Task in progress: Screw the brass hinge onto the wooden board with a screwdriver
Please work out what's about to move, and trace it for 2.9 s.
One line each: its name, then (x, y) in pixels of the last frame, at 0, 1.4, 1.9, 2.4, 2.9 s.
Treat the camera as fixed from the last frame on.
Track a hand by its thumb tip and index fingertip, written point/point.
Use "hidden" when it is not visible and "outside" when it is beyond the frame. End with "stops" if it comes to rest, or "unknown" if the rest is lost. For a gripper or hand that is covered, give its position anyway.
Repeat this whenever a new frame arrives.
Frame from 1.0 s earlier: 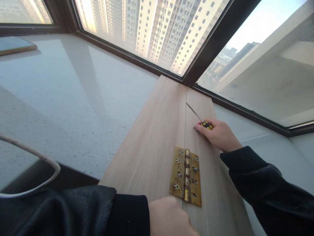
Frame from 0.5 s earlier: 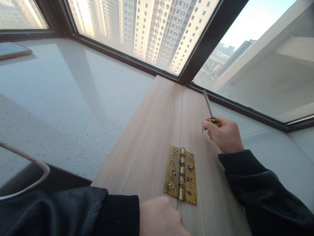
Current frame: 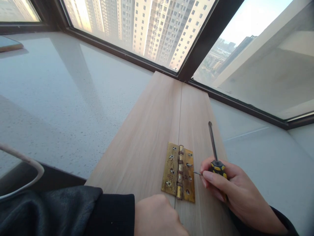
yellow and black screwdriver: (216, 163) (208, 166) (208, 166) (209, 163) (206, 167)
small metal screw: (198, 174) (193, 178) (193, 180) (193, 177) (191, 178)
right hand: (203, 173)/(202, 178) (196, 174)/(197, 180) (198, 177)/(199, 182) (198, 171)/(198, 176) (196, 173)/(194, 175)

